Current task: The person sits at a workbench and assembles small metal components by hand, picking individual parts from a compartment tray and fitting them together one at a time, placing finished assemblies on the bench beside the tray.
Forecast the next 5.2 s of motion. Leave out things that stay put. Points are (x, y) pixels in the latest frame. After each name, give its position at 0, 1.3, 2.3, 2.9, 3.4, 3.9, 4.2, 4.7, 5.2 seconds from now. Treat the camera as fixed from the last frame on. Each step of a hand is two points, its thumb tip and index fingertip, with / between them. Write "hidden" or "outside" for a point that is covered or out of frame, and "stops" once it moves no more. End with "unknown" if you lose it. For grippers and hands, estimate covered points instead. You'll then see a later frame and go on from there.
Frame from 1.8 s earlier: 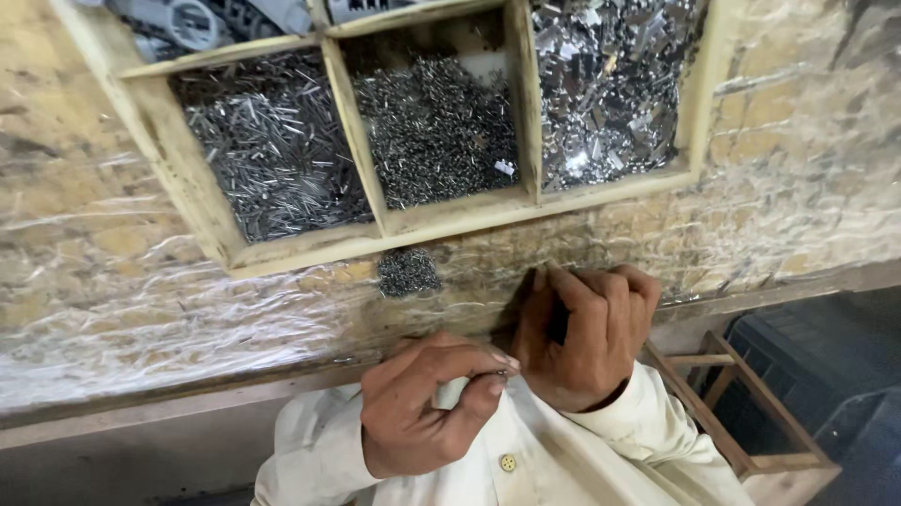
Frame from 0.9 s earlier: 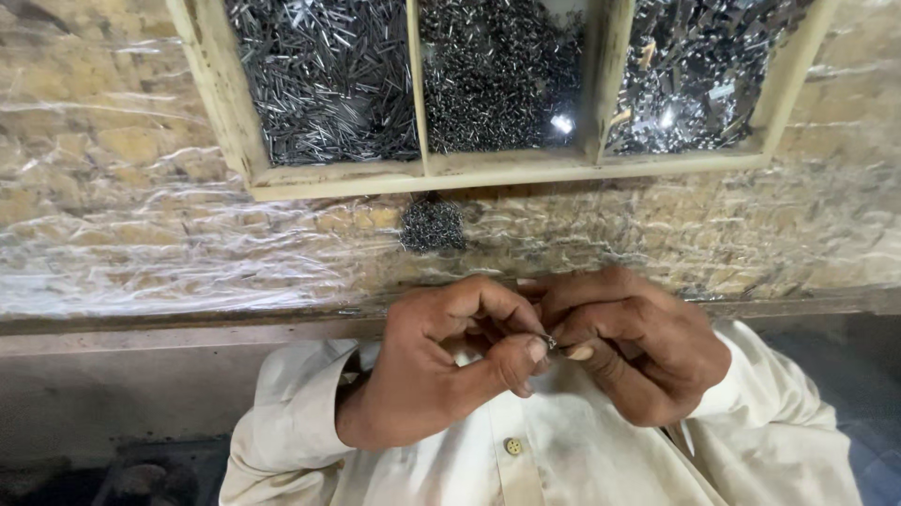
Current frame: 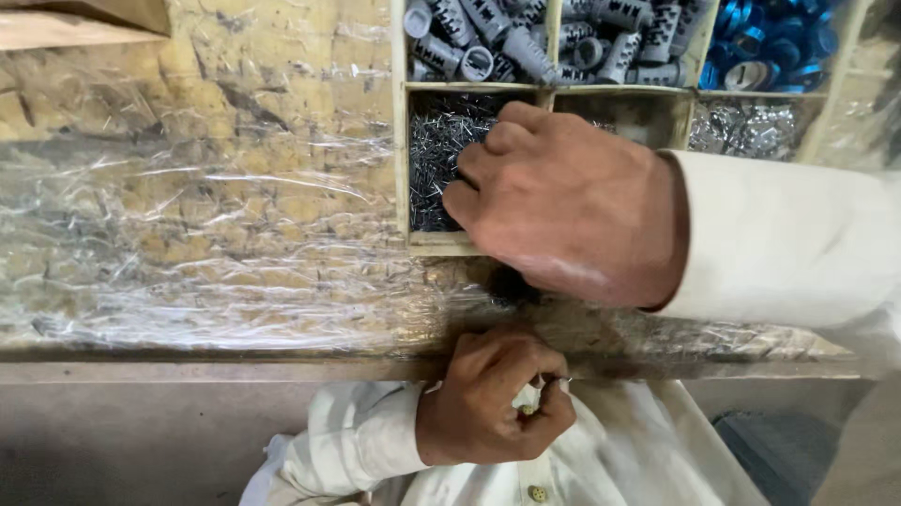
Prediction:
small metal shutter assembly: (566, 379) (576, 377) (606, 395) (608, 400) (603, 389) (587, 375) (588, 372) (594, 387) (600, 402)
grey lock cylinder: hidden hidden hidden hidden hidden hidden hidden (558, 295) (604, 398)
left hand: (552, 380)/(552, 373) (559, 378)/(561, 368) (588, 391)/(590, 379) (603, 400)/(598, 389) (589, 393)/(589, 389) (572, 381)/(574, 371) (573, 379)/(579, 367) (554, 399)/(556, 384) (587, 403)/(582, 401)
right hand: (538, 235)/(514, 205) (629, 368)/(648, 370) (613, 397)/(630, 389) (596, 433)/(636, 399) (585, 399)/(610, 371) (540, 100)/(520, 60) (581, 123)/(586, 77) (571, 314)/(548, 289) (614, 398)/(621, 364)

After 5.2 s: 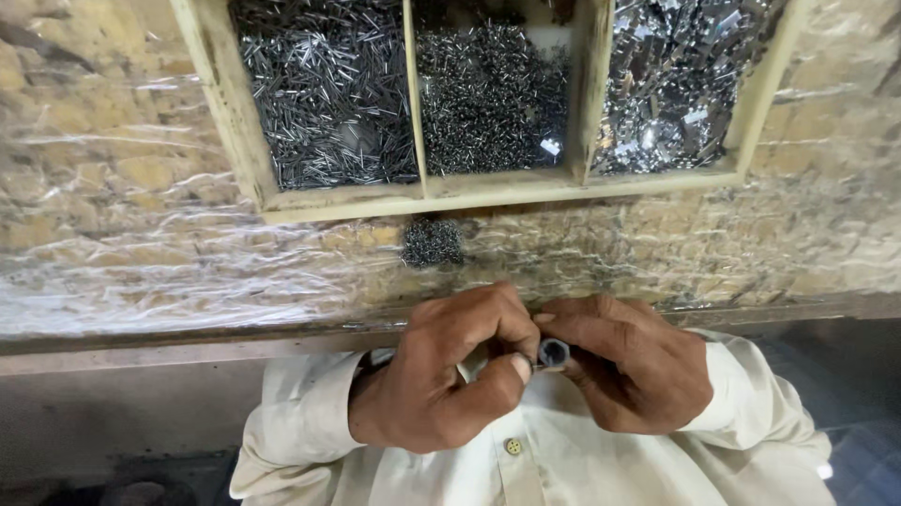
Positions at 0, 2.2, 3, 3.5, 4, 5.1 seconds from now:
grey lock cylinder: (553, 353) hidden hidden hidden (495, 369) hidden
blue lock cap: hidden hidden (539, 346) (537, 428) (505, 371) hidden
left hand: (520, 366)/(516, 363) (524, 348)/(521, 348) (506, 336)/(516, 322) (526, 434)/(541, 396) (498, 380)/(501, 352) (524, 375)/(533, 344)

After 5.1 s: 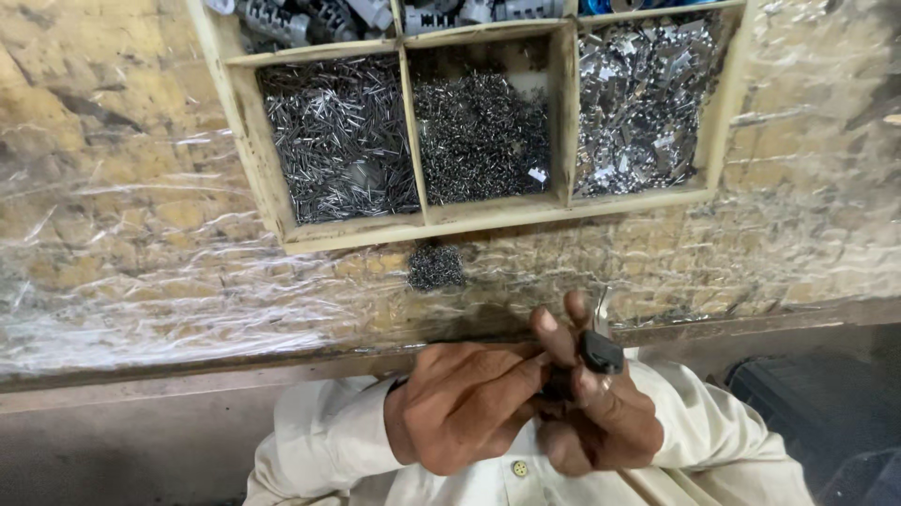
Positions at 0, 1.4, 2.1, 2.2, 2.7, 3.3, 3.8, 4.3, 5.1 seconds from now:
black-headed keys on a ring: (586, 363) (695, 378) hidden hidden hidden hidden hidden hidden hidden
small metal shutter assembly: hidden hidden hidden hidden (543, 349) (554, 393) (513, 397) (469, 402) (499, 385)
left hand: (535, 395)/(539, 361) (545, 403)/(522, 345) (577, 467)/(584, 437) (577, 452)/(584, 439) (550, 361)/(528, 348) (546, 386)/(541, 374) (460, 401)/(467, 400) (460, 395)/(464, 386) (490, 380)/(493, 373)
right hand: (585, 412)/(605, 364) (662, 308)/(686, 319) (609, 426)/(614, 446) (624, 417)/(628, 436) (651, 359)/(655, 312) (577, 378)/(573, 364) (544, 304)/(531, 270) (565, 319)/(565, 290) (561, 302)/(564, 282)

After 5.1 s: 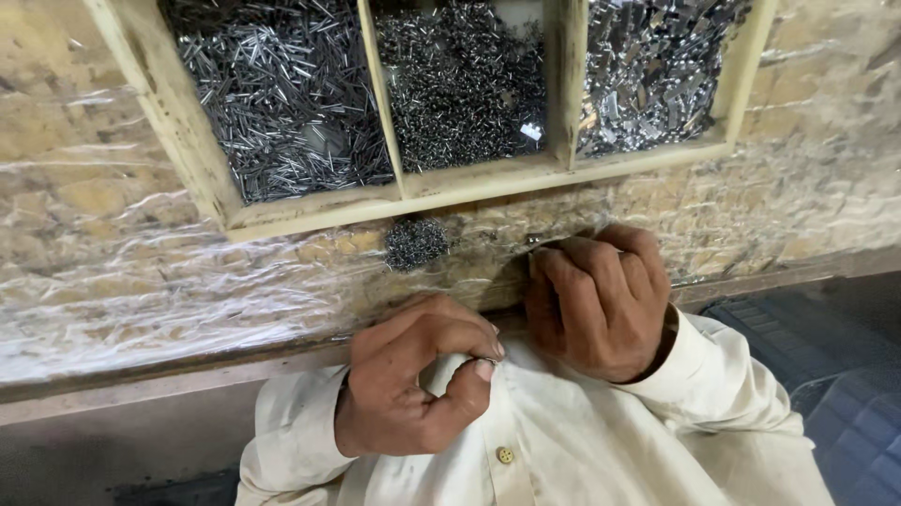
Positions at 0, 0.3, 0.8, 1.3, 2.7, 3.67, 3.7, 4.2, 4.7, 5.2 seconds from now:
small metal shutter assembly: (487, 360) (529, 362) (553, 341) (508, 368) (467, 355) (528, 332) (527, 335) (509, 334) (508, 328) (512, 378)
left hand: (477, 355)/(481, 348) (510, 359)/(510, 350) (534, 350)/(530, 337) (505, 365)/(496, 358) (459, 360)/(474, 346) (512, 329)/(511, 319) (511, 327)/(511, 319) (495, 330)/(502, 322) (489, 325)/(496, 319) (488, 367)/(493, 356)
right hand: (549, 268)/(553, 248) (580, 347)/(575, 338) (583, 326)/(576, 324) (506, 353)/(488, 327) (586, 301)/(593, 295) (532, 323)/(542, 310) (532, 324)/(540, 310) (516, 330)/(516, 312) outside (503, 351)/(479, 312)

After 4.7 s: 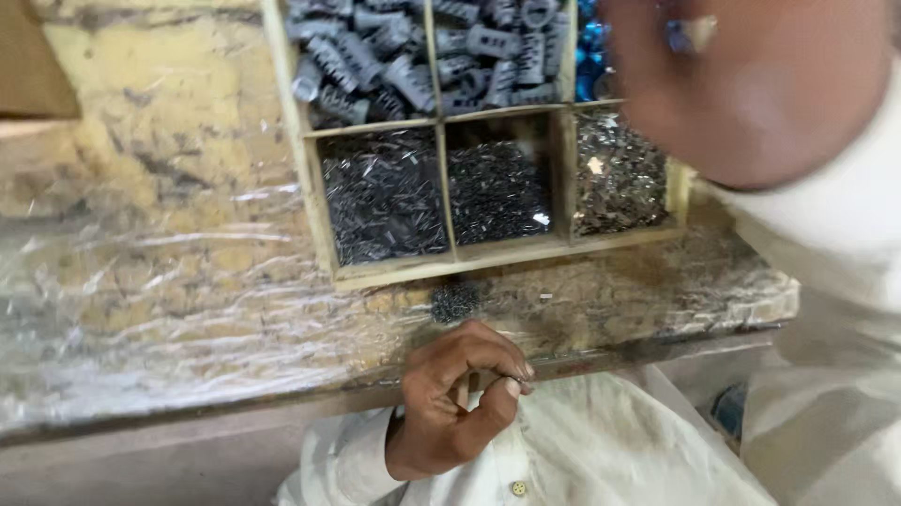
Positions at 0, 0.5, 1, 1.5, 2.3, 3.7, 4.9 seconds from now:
small metal shutter assembly: (525, 385) (531, 428) hidden hidden hidden hidden hidden
grey lock cylinder: hidden (536, 402) (555, 392) (560, 422) (544, 392) hidden hidden
left hand: (509, 381)/(514, 377) (509, 418)/(513, 408) (518, 406)/(521, 409) (529, 430)/(511, 427) (525, 401)/(519, 387) (533, 385)/(528, 387) (503, 369)/(509, 355)
right hand: (608, 56)/(595, 51) (524, 396)/(505, 360) (573, 389)/(558, 356) (593, 428)/(562, 386) (598, 381)/(583, 371) (688, 35)/(673, 41) (551, 385)/(553, 354)

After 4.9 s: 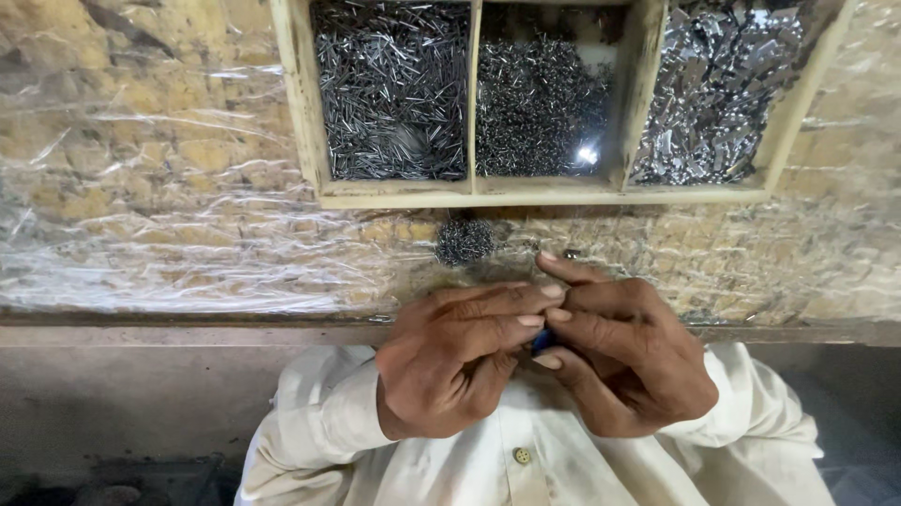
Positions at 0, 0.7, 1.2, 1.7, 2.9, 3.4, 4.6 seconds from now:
grey lock cylinder: hidden (530, 416) (512, 370) (504, 349) hidden hidden (840, 208)
blue lock cap: (541, 339) (550, 421) (527, 375) (520, 356) hidden hidden (842, 194)
black-headed keys on a ring: hidden hidden (835, 46) (899, 123) (582, 382) (696, 373) (836, 151)
left hand: (512, 325)/(523, 311) (543, 437)/(547, 401) (529, 389)/(529, 356) (524, 366)/(532, 333) (540, 373)/(538, 351) (542, 395)/(522, 314) (507, 389)/(502, 378)
right hand: (562, 349)/(572, 317) (578, 429)/(603, 408) (824, 140)/(864, 114) (873, 167)/outside (578, 405)/(629, 369) (662, 355)/(712, 324) (586, 338)/(607, 308)

